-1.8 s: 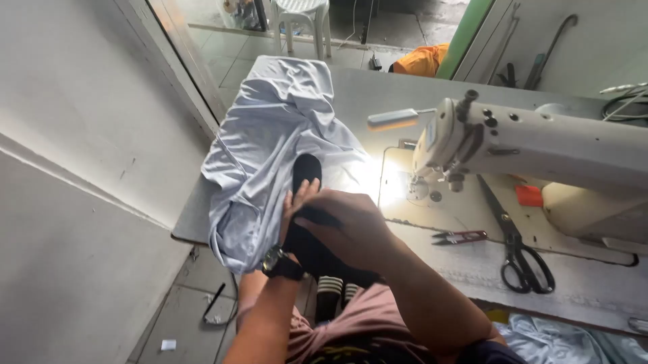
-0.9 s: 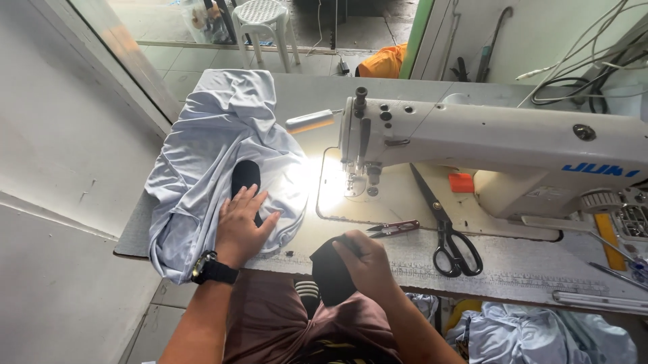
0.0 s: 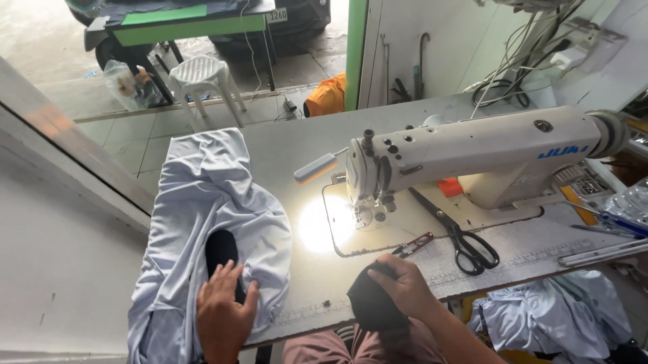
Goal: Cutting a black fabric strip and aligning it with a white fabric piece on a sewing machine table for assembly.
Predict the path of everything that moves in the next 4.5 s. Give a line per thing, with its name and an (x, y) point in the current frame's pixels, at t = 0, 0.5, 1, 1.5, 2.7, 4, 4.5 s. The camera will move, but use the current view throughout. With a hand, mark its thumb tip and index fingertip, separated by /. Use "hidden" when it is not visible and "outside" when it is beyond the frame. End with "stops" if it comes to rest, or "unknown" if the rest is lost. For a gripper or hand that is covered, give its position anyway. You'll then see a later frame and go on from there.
black fabric strip: (375, 298) (334, 307) (335, 338) (313, 293) (324, 233) (312, 227) (313, 225)
large black scissors: (453, 229) (453, 229) (453, 229) (453, 229) (453, 229) (481, 311) (430, 338)
left hand: (253, 286)/(242, 267) (248, 290)/(239, 274) outside (283, 263)/(278, 244) (341, 234)/(318, 200) (362, 300)/(349, 262) (361, 302)/(345, 264)
right hand: (371, 270)/(373, 278) (334, 290)/(325, 286) (344, 329)/(337, 311) (384, 357)/(376, 333) (389, 330)/(382, 325) (488, 359)/(486, 329) outside/(439, 346)

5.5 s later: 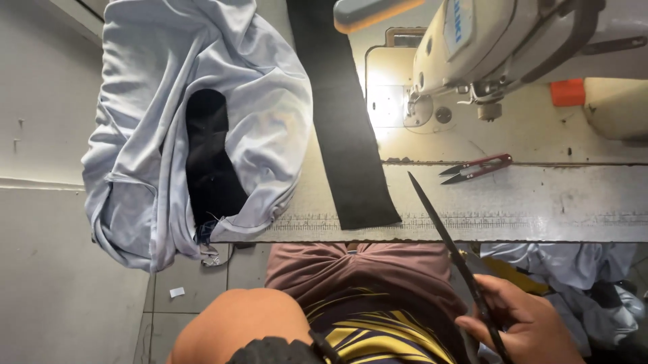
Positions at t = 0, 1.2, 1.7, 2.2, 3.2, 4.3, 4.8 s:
large black scissors: (464, 271) hidden (448, 273) (427, 258) hidden (428, 286) (430, 290)
left hand: (591, 351)/(571, 306) (270, 178)/(273, 175) (472, 294)/(472, 281) (412, 257)/(416, 248) (360, 211)/(350, 186) (359, 213)/(349, 187) (369, 221)/(358, 193)

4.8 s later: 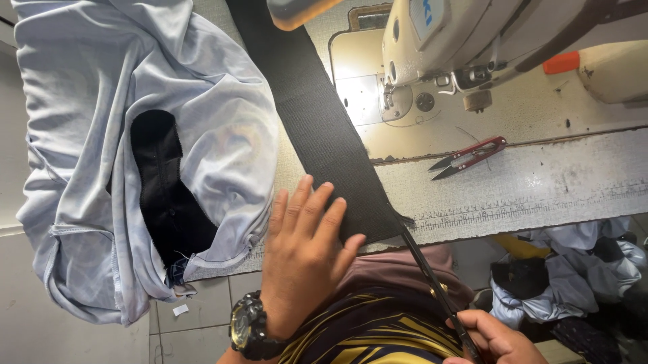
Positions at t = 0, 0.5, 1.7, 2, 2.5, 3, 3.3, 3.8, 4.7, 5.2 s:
black fabric strip: (312, 113) (324, 128) (335, 153) (340, 163) (348, 180) (344, 158) (340, 168) (342, 178) (354, 199) (360, 208)
large black scissors: (437, 288) (434, 289) (442, 305) (441, 304) (437, 301) (436, 289) (435, 288) (434, 288) (432, 293) (432, 294)
left hand: (363, 235)/(347, 205) (395, 250)/(395, 249) (417, 284)/(416, 291) (419, 299)/(419, 311) (438, 328)/(431, 337) (371, 237)/(359, 199) (383, 232)/(387, 235) (384, 243)/(388, 247) (402, 275)/(404, 279) (411, 286)/(408, 292)
right hand: (451, 361)/(442, 319) (439, 361)/(435, 317) (433, 350)/(429, 313) (426, 346)/(425, 308) (428, 344)/(426, 298) (445, 356)/(439, 322) (438, 353)/(434, 317) (440, 353)/(434, 319) (422, 338)/(420, 294) (416, 330)/(413, 291)

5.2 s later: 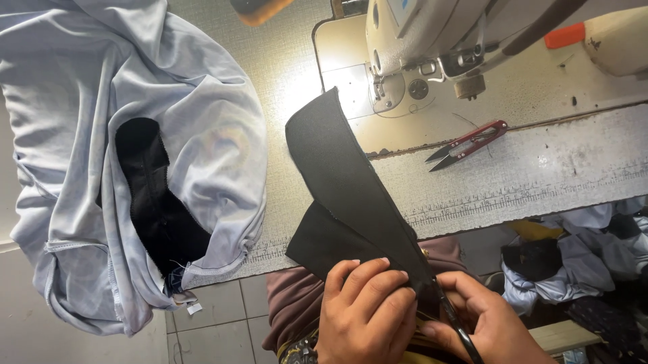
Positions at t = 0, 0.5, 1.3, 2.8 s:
black fabric strip: (354, 210) (362, 223) (342, 202) (346, 207)
large black scissors: (437, 291) (441, 294) (430, 271) (424, 264)
left hand: (411, 291)/(409, 297) (422, 317)/(418, 325) (330, 247)/(301, 211) (375, 243)/(370, 248)
right hand: (422, 330)/(418, 289) (425, 327)/(420, 290) (442, 337)/(435, 303) (427, 324)/(427, 292)

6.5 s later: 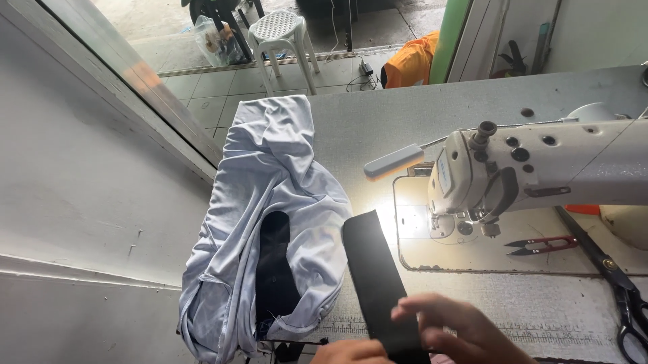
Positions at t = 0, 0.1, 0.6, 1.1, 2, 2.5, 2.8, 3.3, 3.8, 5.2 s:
black fabric strip: (379, 288) (380, 284) (413, 306) (404, 291) (406, 300) stops
left hand: (390, 362)/outside (391, 353)/(406, 345) (399, 295)/(387, 293) (380, 260)/(371, 261) (368, 265)/(365, 266) (362, 256)/(355, 258) (354, 261)/(352, 252) (352, 262)/(351, 262) (349, 259)/(347, 268) (348, 261)/(348, 266)
right hand: (428, 334)/(397, 310) (421, 362)/(399, 320) (445, 349)/(440, 294) (445, 322)/(437, 300) (452, 336)/(445, 315) (449, 332)/(440, 312) stops

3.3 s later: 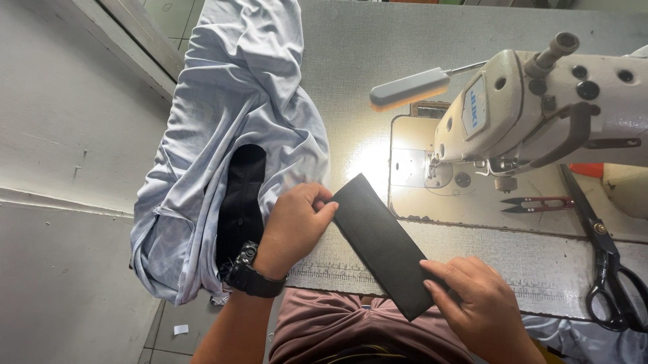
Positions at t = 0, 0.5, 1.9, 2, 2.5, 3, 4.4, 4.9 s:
right hand: (429, 284)/(422, 266) (428, 283)/(423, 265) (427, 288)/(422, 266) (427, 288)/(422, 268) (429, 199)/(433, 186) (433, 202)/(433, 187) (433, 209)/(438, 198) (427, 190)/(441, 173)

